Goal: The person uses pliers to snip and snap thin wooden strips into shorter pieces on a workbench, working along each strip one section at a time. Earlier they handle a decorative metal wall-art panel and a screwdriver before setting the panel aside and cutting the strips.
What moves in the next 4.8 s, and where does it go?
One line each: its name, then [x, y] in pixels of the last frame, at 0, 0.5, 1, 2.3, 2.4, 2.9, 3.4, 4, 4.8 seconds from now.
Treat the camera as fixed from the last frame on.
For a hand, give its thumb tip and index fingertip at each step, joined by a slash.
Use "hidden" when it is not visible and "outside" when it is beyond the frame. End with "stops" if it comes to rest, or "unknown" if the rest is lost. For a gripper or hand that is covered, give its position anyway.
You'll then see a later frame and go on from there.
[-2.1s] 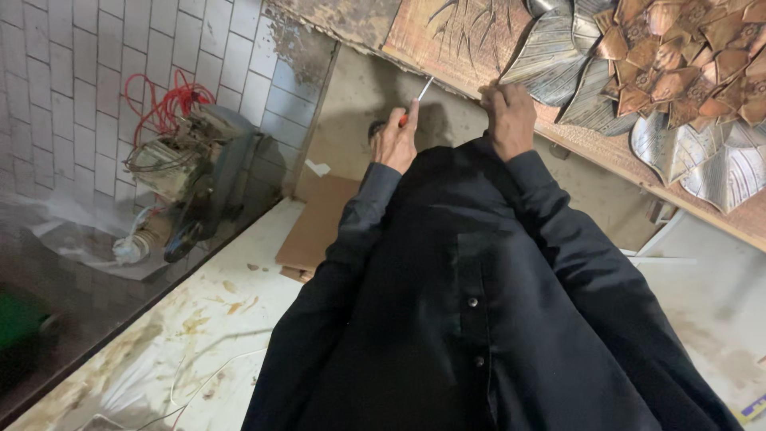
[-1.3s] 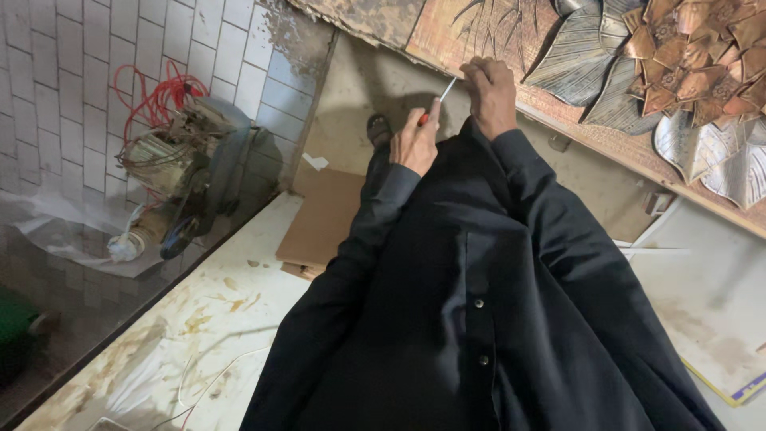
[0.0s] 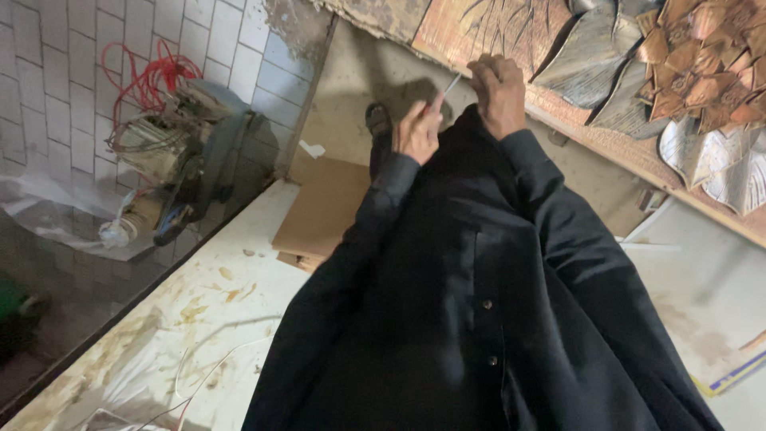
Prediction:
left hand: [438, 114]/[446, 88] [453, 112]/[448, 86] [446, 114]/[442, 99] [444, 118]/[444, 94] [444, 117]/[444, 92] [440, 118]/[441, 91] [443, 106]/[445, 80] [442, 114]/[442, 83] [442, 100]/[437, 81]

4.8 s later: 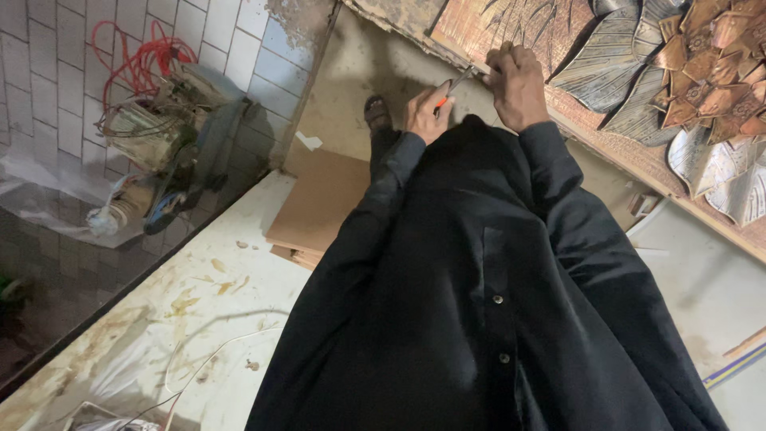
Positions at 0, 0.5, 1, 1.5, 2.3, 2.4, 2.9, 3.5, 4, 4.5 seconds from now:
screwdriver with black and orange handle: [439, 108] [444, 105] [449, 108] [459, 123] [454, 108] [455, 104] [456, 103] [458, 105] [453, 98] [458, 104]
left hand: [460, 88]/[457, 68] [453, 106]/[443, 91] [462, 96]/[454, 90] [479, 76]/[479, 102] [468, 86]/[465, 110] [470, 84]/[464, 104] [477, 75]/[471, 92] [475, 79]/[470, 108] [475, 73]/[465, 92] [472, 81]/[473, 107]

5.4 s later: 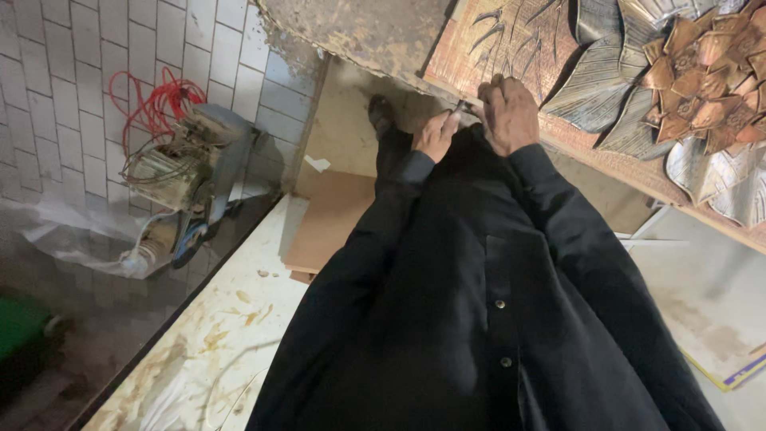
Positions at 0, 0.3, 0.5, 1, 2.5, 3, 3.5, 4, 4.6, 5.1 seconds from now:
screwdriver with black and orange handle: [448, 126] [451, 127] [452, 128] [448, 126] [437, 168] [444, 163] [442, 159] [456, 146] [403, 135] [455, 108]
wood-framed metallic flower wall-art panel: [676, 81] [676, 81] [676, 81] [676, 81] [676, 81] [676, 81] [676, 81] [676, 81] [685, 76] outside
left hand: [465, 100]/[461, 115] [463, 108]/[466, 132] [463, 108]/[467, 131] [464, 99]/[461, 109] [450, 153]/[450, 150] [458, 144]/[450, 140] [458, 161]/[460, 155] [465, 142]/[464, 140] [422, 135]/[405, 117] [496, 119]/[484, 60]
right hand: [473, 109]/[484, 94] [473, 110]/[484, 95] [474, 111]/[486, 94] [474, 110]/[484, 92] [470, 138]/[476, 135] [469, 142]/[476, 132] [469, 125]/[483, 111] [470, 113]/[481, 95] [466, 99]/[477, 79] [586, 138]/[595, 116]

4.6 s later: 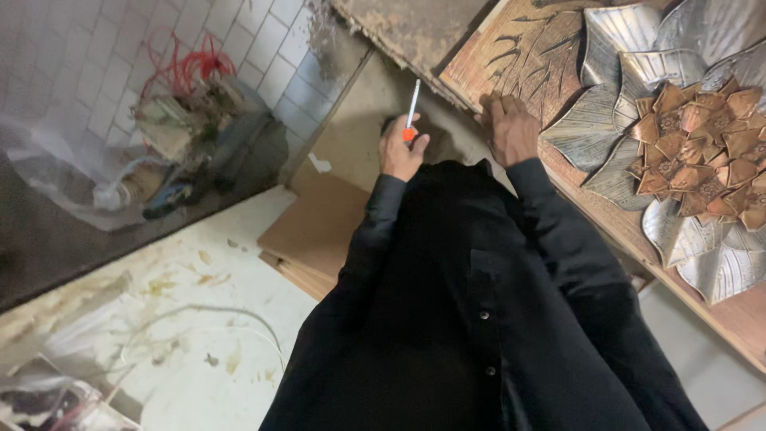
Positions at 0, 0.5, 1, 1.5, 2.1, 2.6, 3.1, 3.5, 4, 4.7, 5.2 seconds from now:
screwdriver with black and orange handle: [409, 129] [463, 69] outside outside [487, 61] [475, 127] [555, 98] [476, 67] [400, 27] outside outside
wood-framed metallic flower wall-art panel: [670, 138] [759, 146] outside outside outside outside outside outside outside [652, 68] [657, 116]
left hand: [427, 135]/[416, 113] [498, 89]/[499, 28] outside outside [526, 72]/[531, 56] [531, 121]/[543, 75] [582, 76]/[621, 57] [533, 43]/outside [439, 23]/outside [457, 8]/outside outside
right hand: [475, 112]/[489, 96] [574, 137]/[586, 125] [738, 12]/[736, 7] outside [639, 208]/[709, 189] outside outside outside unknown

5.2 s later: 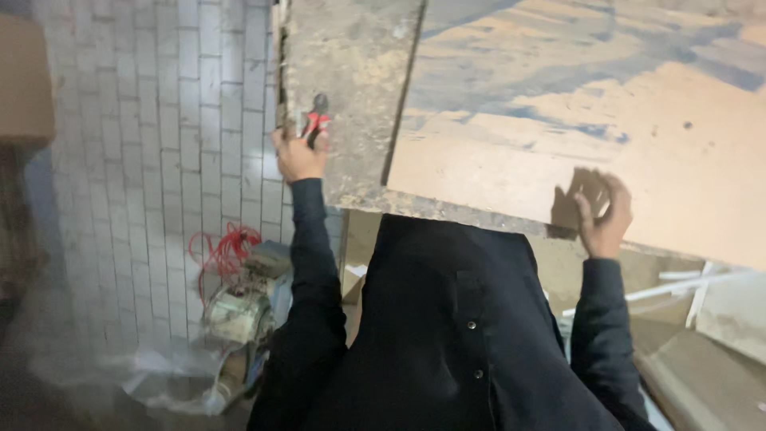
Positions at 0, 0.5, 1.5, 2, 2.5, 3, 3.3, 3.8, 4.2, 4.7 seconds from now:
screwdriver with black and orange handle: [293, 141] [323, 142] [692, 246] [756, 195] outside outside outside outside stops
red-handled cutting pliers: [314, 125] [336, 144] [747, 255] outside outside outside outside stops
left hand: [328, 135]/[296, 123] [353, 136]/[331, 123] [719, 248]/[707, 247] [763, 222]/outside [752, 212]/[765, 197] [745, 240]/[761, 197] [718, 229]/[736, 190] [718, 229]/[729, 191] stops
right hand: [578, 192]/[604, 175] [569, 253]/[602, 237] [704, 278]/outside [707, 239]/[719, 231] outside outside outside outside outside outside

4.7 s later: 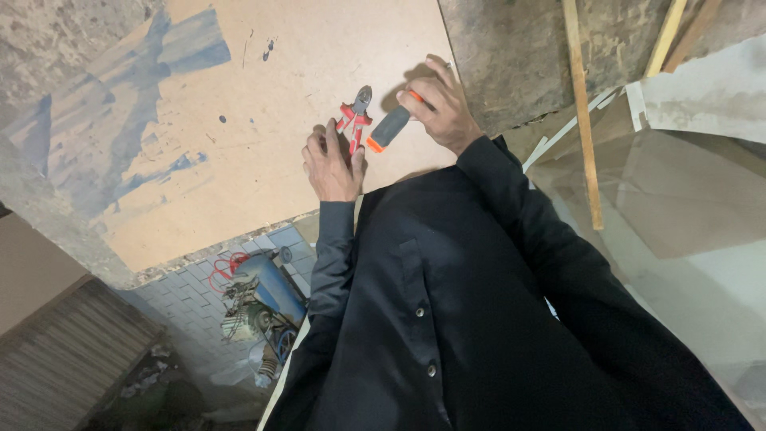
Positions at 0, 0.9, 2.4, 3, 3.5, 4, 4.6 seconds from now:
red-handled cutting pliers: [353, 120] [229, 242] [250, 206] [342, 150] [303, 176] [333, 146] [363, 141]
left hand: [362, 150]/[331, 120] [297, 210]/[240, 210] [316, 182]/[290, 171] [358, 172]/[331, 152] [357, 169]/[332, 150] [350, 161]/[332, 147] [380, 165]/[368, 152]

